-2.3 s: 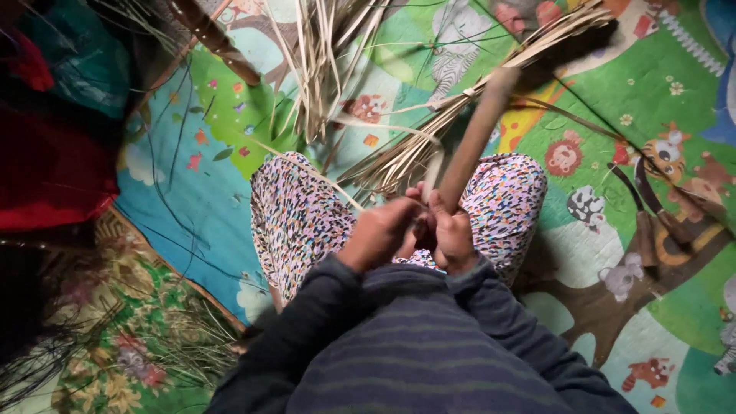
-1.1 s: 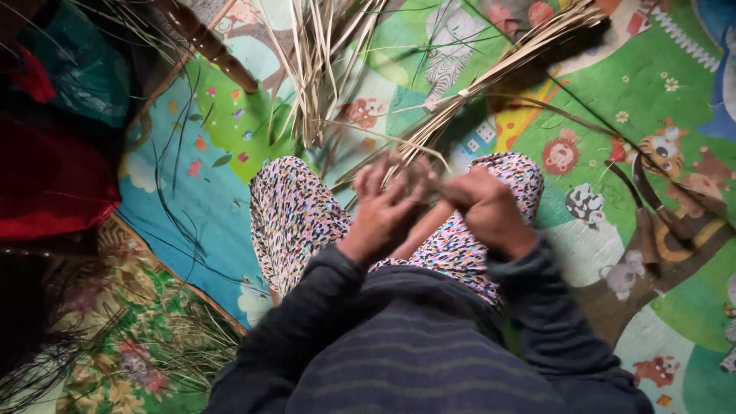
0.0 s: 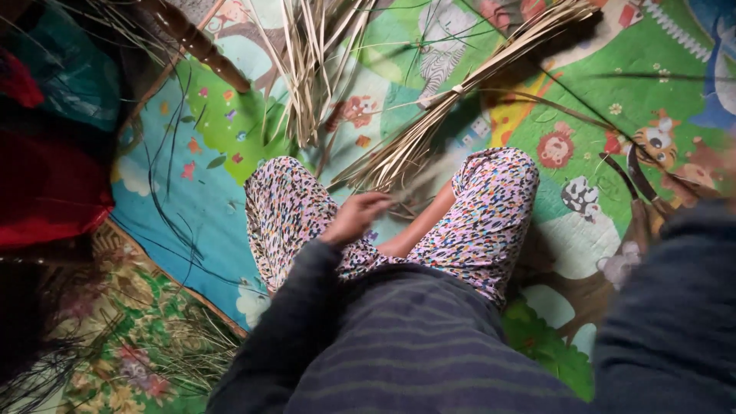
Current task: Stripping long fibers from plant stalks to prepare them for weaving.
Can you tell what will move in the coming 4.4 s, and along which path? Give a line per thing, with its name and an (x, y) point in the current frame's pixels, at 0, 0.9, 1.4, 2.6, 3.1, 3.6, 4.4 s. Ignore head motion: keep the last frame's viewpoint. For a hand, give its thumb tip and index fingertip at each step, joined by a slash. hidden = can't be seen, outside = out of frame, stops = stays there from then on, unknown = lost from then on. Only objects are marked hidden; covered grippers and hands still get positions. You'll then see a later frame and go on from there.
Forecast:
flat bamboo scraping stick: hidden (436, 129) (476, 99) (424, 131) (504, 103) (399, 143) (537, 118)
long thin plant fiber strip: (431, 175) (523, 175) (556, 157) (454, 197) (437, 209) (455, 193) (454, 221)
left hand: (387, 206)/(392, 202) (429, 212)/(420, 214) (431, 235)/(415, 245) (422, 245)/(411, 255) (279, 301)/(279, 314) (411, 227)/(408, 224) (365, 265)/(366, 270)

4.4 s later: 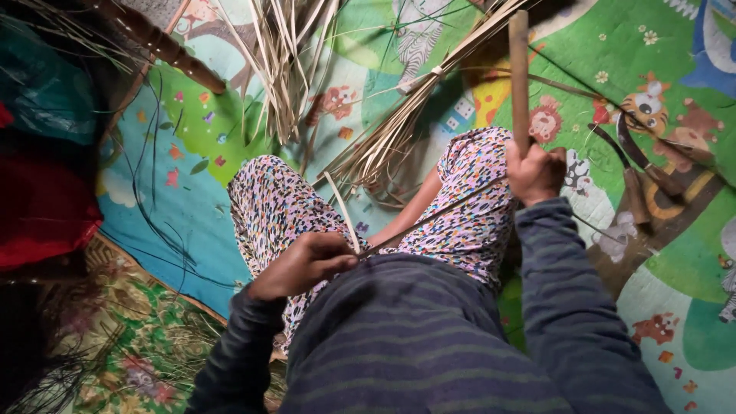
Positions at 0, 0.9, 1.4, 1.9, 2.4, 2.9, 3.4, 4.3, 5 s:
flat bamboo scraping stick: (520, 98) (430, 116) (488, 99) (384, 146) (447, 118) (514, 97) (365, 170) (515, 96) (356, 163)
long thin plant fiber strip: (443, 210) (404, 226) (367, 218) (370, 249) (391, 256) (391, 251) (351, 256) (382, 271) (347, 249)
left hand: (354, 264)/(355, 269) (383, 257)/(376, 261) (207, 279)/(207, 275) (413, 225)/(412, 224) (411, 255)/(410, 259) (354, 277)/(354, 286) (393, 249)/(391, 255) (352, 297)/(353, 309) (393, 240)/(389, 248)
right hand: (502, 143)/(522, 160) (423, 176)/(433, 175) (478, 152)/(484, 166) (400, 189)/(419, 193) (450, 161)/(466, 172) (508, 142)/(526, 153) (390, 208)/(397, 213) (509, 136)/(521, 150) (387, 210)/(389, 200)

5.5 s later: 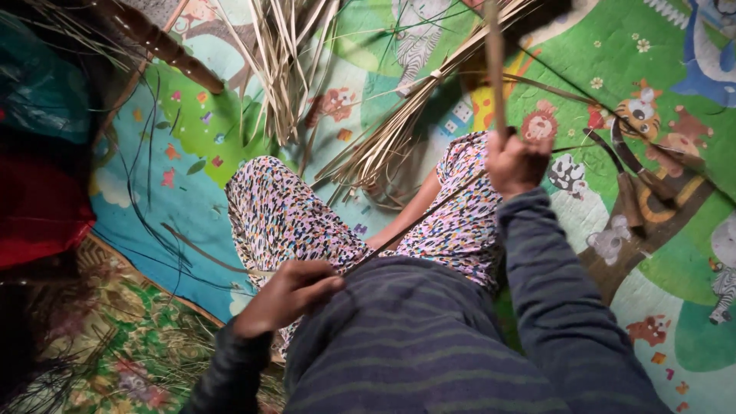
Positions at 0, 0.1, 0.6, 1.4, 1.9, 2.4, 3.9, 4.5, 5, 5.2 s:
flat bamboo scraping stick: (497, 83) (523, 74) (616, 81) (497, 90) (611, 82) (428, 212) (411, 225) stops
long thin plant fiber strip: (374, 253) (367, 255) (338, 239) (370, 255) (299, 245) (309, 218) (393, 244) (339, 252) (382, 227) (400, 243)
left hand: (338, 283)/(342, 292) (324, 291)/(328, 299) (316, 254)/(318, 269) (367, 249)/(370, 258) (271, 258)/(275, 266) (312, 212)/(318, 208) (396, 176)/(402, 165) (388, 208)/(385, 211) (369, 180)/(355, 164) (399, 213)/(383, 198)
right hand: (490, 131)/(503, 147) (510, 125)/(522, 137) (563, 140)/(562, 151) (476, 135)/(490, 152) (569, 124)/(566, 144) (431, 225)/(437, 206) (414, 178)/(405, 180) (394, 205)/(400, 211) (437, 172)/(435, 161) (532, 126)/(527, 134)

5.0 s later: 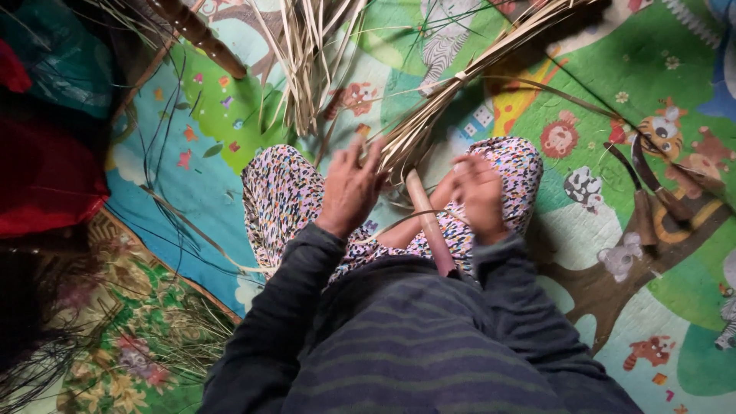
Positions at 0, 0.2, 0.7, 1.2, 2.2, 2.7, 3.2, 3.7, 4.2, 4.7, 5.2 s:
long thin plant fiber strip: (397, 223) (412, 241) (388, 195) (399, 167) (428, 221) (449, 238) (449, 244) (437, 238) (431, 221) stops
left hand: (388, 175)/(375, 157) (413, 211)/(398, 194) (394, 191)/(396, 205) (392, 186)/(391, 189) (404, 257)/(406, 259) (407, 303)/(422, 295) (384, 327)/(385, 322) (378, 298)/(379, 292) (344, 304)/(334, 307) (341, 295)/(335, 294) (326, 296)/(328, 293)
right hand: (456, 172)/(455, 162) (559, 133)/(553, 141) (550, 158)/(539, 149) (444, 191)/(432, 182) (492, 142)/(484, 135) (524, 140)/(521, 134) (527, 140)/(525, 133) (527, 140)/(526, 133) (528, 139)/(529, 132) (529, 138)/(532, 132) (548, 137)/(543, 134)

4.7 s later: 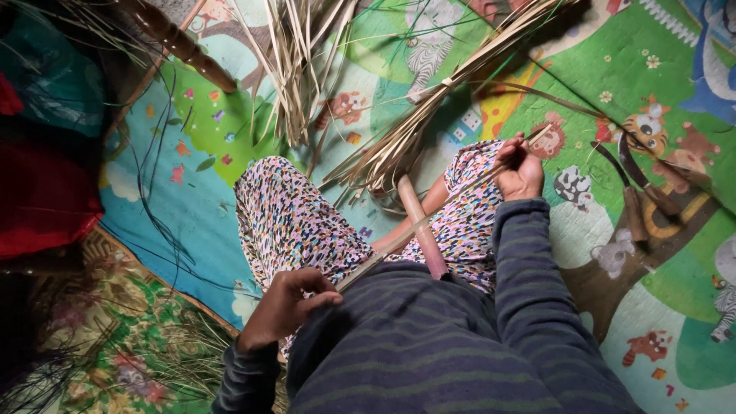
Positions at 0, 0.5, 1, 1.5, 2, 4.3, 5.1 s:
flat bamboo scraping stick: (421, 227) (421, 227) (421, 227) (418, 230) (418, 227) (459, 170) (574, 126)
long thin plant fiber strip: (425, 221) (424, 225) (398, 217) hidden hidden hidden hidden
long thin plant fiber strip: hidden hidden hidden hidden hidden (323, 184) (486, 184)
left hand: (340, 301)/(333, 302) (325, 303)/(327, 301) (267, 277)/(273, 284) (169, 1)/(156, 5) (304, 144)/(292, 136) (249, 239)/(277, 184) (270, 208)/(268, 207)
right hand: (520, 139)/(522, 132) (539, 136)/(534, 134) (568, 147)/(558, 151) (422, 241)/(430, 239) (424, 260)/(431, 241) (437, 198)/(425, 208) unknown

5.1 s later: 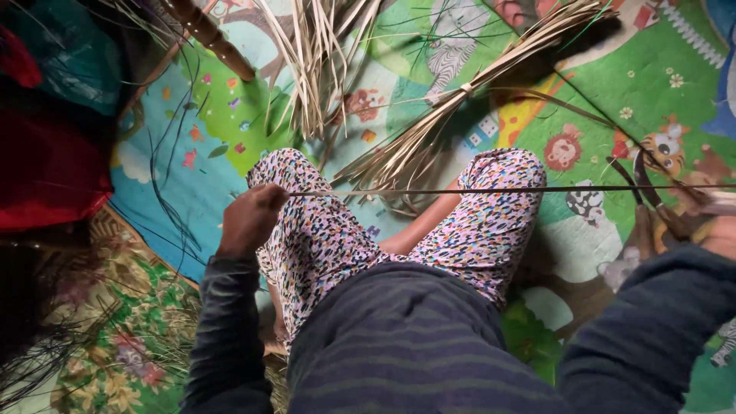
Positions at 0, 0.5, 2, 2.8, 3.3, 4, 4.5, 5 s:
flat bamboo scraping stick: (601, 138) (674, 117) (381, 147) (514, 84) (355, 163) (485, 88) (420, 118) (428, 130)
long thin plant fiber strip: (506, 190) (498, 183) (549, 139) (541, 158) (556, 145) (511, 161) (400, 201) (408, 223)
left hand: (287, 195)/(285, 195) (364, 210)/(374, 204) (410, 222)/(398, 228) (397, 278)/(377, 291) (393, 239)/(378, 247) (348, 325)/(319, 330) (298, 187)/(301, 170) (409, 231)/(403, 235)

